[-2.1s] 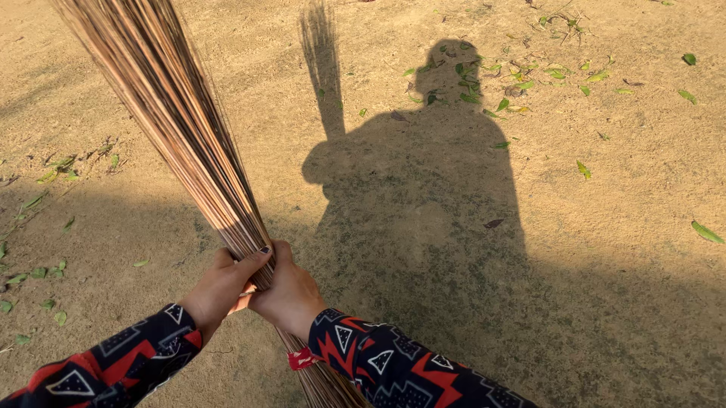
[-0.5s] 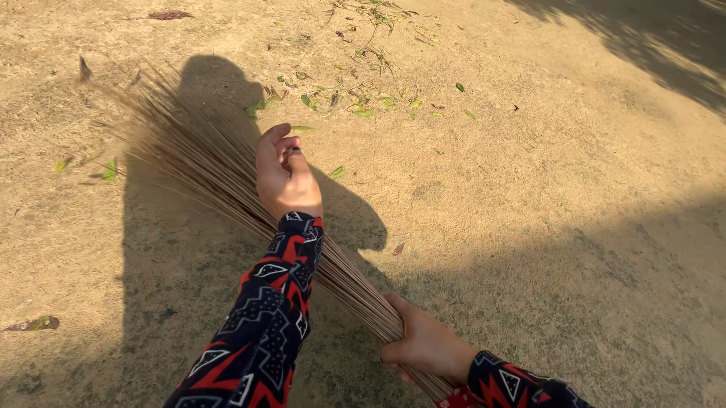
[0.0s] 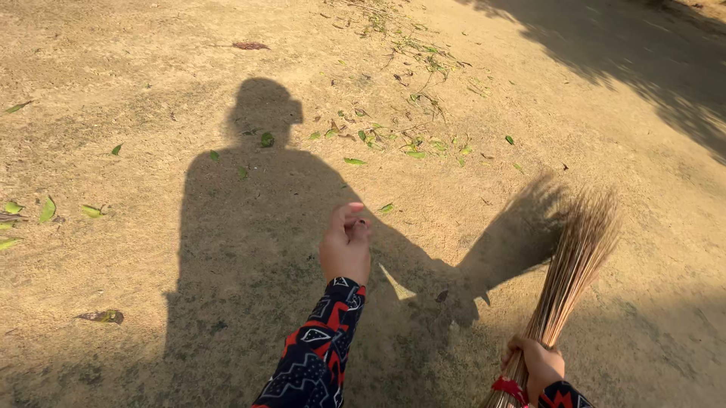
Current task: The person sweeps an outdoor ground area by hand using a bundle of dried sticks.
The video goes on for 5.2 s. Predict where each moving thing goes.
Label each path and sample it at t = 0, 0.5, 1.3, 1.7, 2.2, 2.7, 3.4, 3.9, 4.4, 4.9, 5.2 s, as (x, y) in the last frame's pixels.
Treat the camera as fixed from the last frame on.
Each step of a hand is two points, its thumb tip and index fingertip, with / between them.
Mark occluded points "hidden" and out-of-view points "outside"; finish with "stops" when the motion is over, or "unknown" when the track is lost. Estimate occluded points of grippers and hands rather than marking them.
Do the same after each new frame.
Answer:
stick broom tied with red cloth: (551, 312) (327, 255) outside (154, 297) outside (177, 299) (209, 314) (224, 359) (284, 325) (274, 293) (298, 300)
left hand: (358, 223)/(359, 208) (348, 276)/(338, 269) outside outside/(42, 380) outside (45, 360)/(55, 336) outside outside outside outside outside
right hand: (511, 336)/(517, 344) (361, 270)/(349, 283) outside outside outside (260, 369)/(266, 312) (278, 352)/(283, 315) (318, 350)/(298, 312) (366, 321)/(346, 284) (361, 312)/(347, 271) (363, 316)/(353, 284)

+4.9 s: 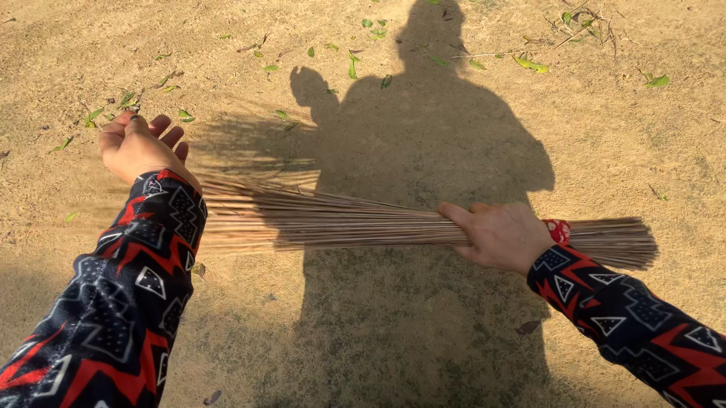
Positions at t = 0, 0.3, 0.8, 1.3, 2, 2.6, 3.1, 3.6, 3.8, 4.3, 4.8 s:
stick broom tied with red cloth: (374, 224) (398, 233) (391, 248) (683, 191) (343, 212) (502, 204) (291, 183) (320, 281) (130, 312) (224, 180) (326, 186)
left hand: (133, 120)/(129, 117) (93, 138)/(89, 135) (101, 143)/(96, 140) (282, 158)/(278, 157) (500, 80)/(495, 70) (430, 203)/(422, 204) (328, 215)/(287, 211) (287, 335)/(275, 305) (158, 339)/(135, 362) (252, 202)/(246, 217) (265, 152)/(261, 153)
right hand: (460, 247)/(446, 206) (462, 251)/(453, 221) (456, 280)/(449, 243) (655, 254)/(677, 252) (522, 249)/(521, 218) (482, 248)/(502, 237) (337, 197)/(322, 209) (306, 326)/(301, 327) (319, 313)/(316, 312) (257, 260)/(263, 223) (337, 233)/(345, 222)

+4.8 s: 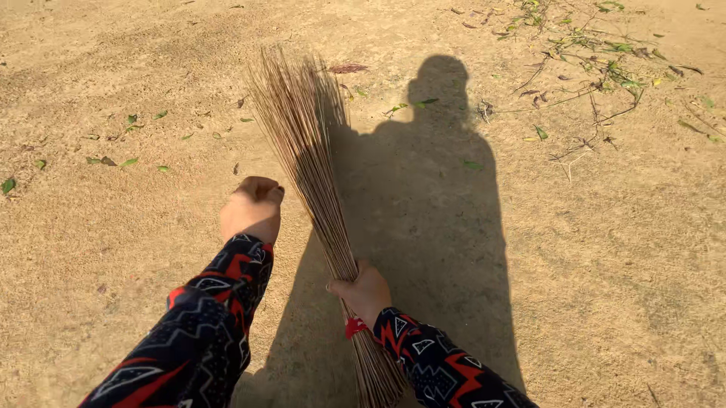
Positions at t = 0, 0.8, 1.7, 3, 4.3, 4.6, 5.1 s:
stick broom tied with red cloth: (332, 232) (725, 323) (680, 289) (306, 342) (92, 281) (162, 209) (370, 244)
left hand: (278, 191)/(274, 190) (453, 173)/(458, 168) (496, 222)/(505, 209) outside/(227, 371) (129, 279)/(122, 308) (201, 244)/(187, 249) (385, 204)/(368, 197)
right hand: (333, 284)/(344, 273) (673, 351)/(679, 358) (642, 361)/(677, 360) (315, 370)/(308, 366) (312, 362)/(302, 359) (256, 293)/(280, 256) (370, 311)/(385, 294)

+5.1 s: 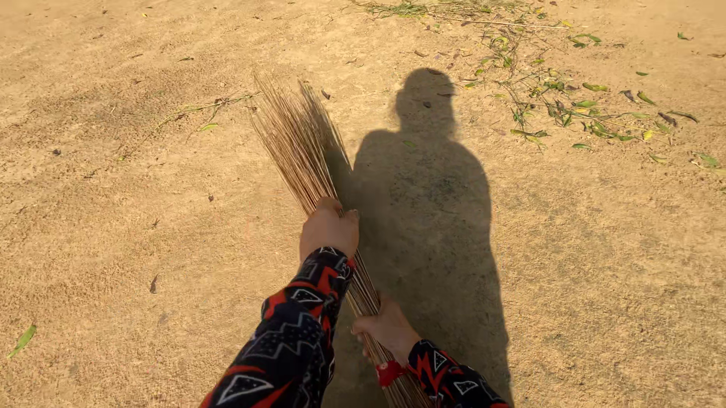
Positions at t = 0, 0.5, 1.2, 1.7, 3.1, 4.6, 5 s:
stick broom tied with red cloth: (344, 255) (665, 289) (384, 268) (615, 290) outside (180, 242) (345, 268)
left hand: (353, 213)/(334, 207) (431, 220)/(426, 210) (545, 182)/(549, 170) (446, 220)/(447, 209) outside (222, 292)/(203, 296) (297, 203)/(275, 199)
right hand: (355, 326)/(367, 304) (625, 348)/(643, 352) (558, 366)/(559, 333) (582, 322)/(592, 334) (316, 399)/(309, 397) (250, 364)/(269, 296) (327, 318)/(345, 299)

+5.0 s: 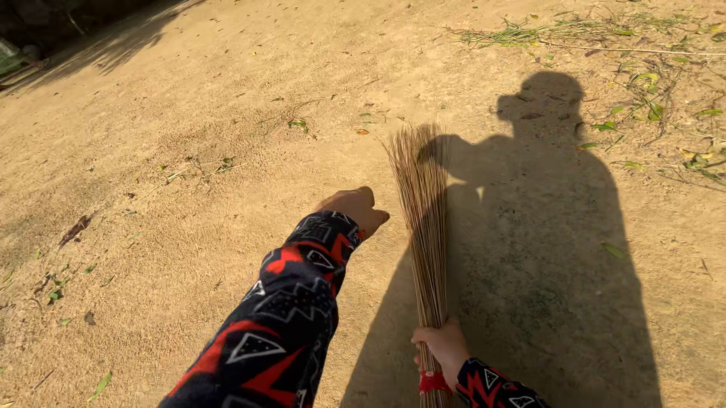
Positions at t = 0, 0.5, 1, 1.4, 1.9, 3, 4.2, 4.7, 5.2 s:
stick broom tied with red cloth: (431, 283) (492, 243) outside (458, 246) outside outside (208, 299) (258, 247) (516, 300)
left hand: (387, 213)/(366, 207) (431, 231)/(421, 224) (505, 195)/(499, 184) (572, 180)/(562, 156) (485, 205)/(478, 187) (455, 224)/(451, 212) (221, 335)/(200, 336) (273, 292)/(243, 288) (454, 329)/(456, 297)
right hand: (409, 333)/(428, 316) (492, 328)/(513, 307) outside (541, 356)/(564, 323) outside outside (378, 364)/(370, 361) (347, 307)/(336, 307) (442, 315)/(429, 314)

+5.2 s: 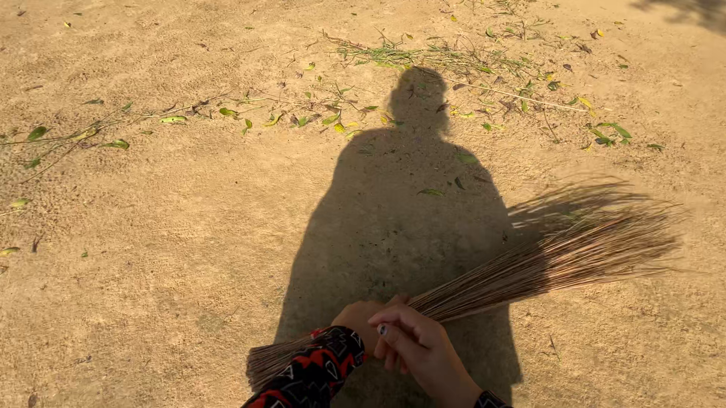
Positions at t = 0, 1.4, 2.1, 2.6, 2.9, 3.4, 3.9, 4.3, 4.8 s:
stick broom tied with red cloth: (459, 297) (609, 310) (326, 212) (478, 273) (469, 288) (120, 269) (258, 202) (391, 231) (613, 218)
left hand: (398, 334)/(398, 297) (565, 340)/(554, 303) (348, 243)/(315, 230) (463, 297)/(455, 263) (425, 324)/(421, 279) (152, 294)/(119, 311) (282, 215)/(252, 221) (307, 152)/(278, 158) (356, 208)/(345, 207)
right hand: (388, 325)/(372, 324) (545, 380)/(534, 374) (518, 345)/(500, 337) (497, 346)/(483, 338) (474, 341)/(460, 335) (417, 268)/(401, 272) (306, 281)/(309, 249) (381, 270)/(389, 268) (593, 258)/(620, 249)

